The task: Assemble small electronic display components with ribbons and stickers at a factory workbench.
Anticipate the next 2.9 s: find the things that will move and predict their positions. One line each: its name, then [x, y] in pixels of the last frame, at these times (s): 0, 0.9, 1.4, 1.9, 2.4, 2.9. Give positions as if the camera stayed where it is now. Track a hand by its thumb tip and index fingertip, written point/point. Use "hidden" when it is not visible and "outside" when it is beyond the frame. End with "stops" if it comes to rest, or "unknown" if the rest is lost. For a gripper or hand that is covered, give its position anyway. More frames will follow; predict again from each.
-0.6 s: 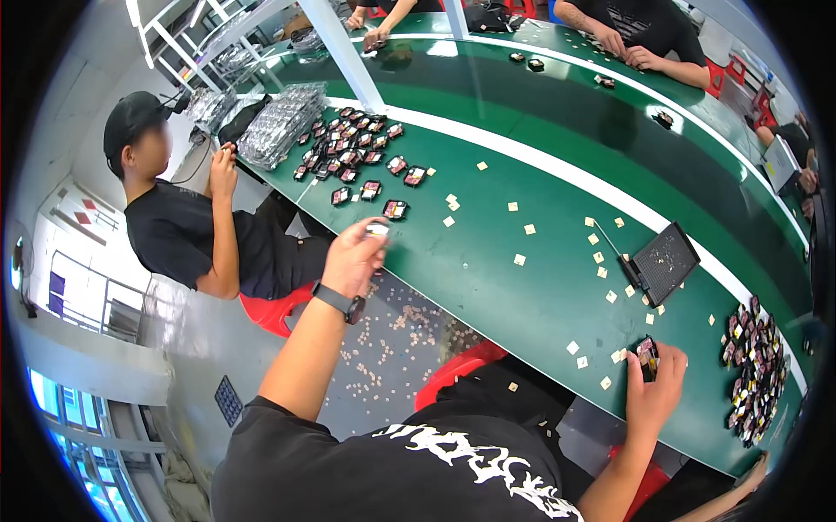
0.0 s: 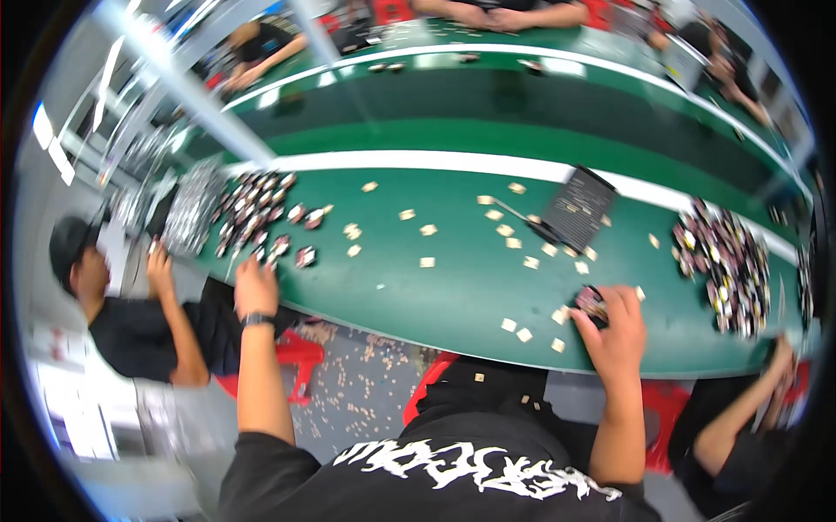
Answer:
black display module with ribbon: [590, 307] [538, 301] stops
thin metal tweezers: hidden [571, 325] [554, 353] [553, 351] [561, 344] [554, 347]
left hand: [266, 265]/[253, 256] [532, 310]/[543, 293] [536, 302]/[548, 294] [533, 306]/[546, 300] [533, 304]/[543, 297] [531, 308]/[539, 300]
right hand: [577, 316]/[601, 290] [571, 332]/[570, 324] [547, 331]/[555, 338] [546, 326]/[556, 331] [556, 328]/[565, 334] [545, 324]/[558, 330]

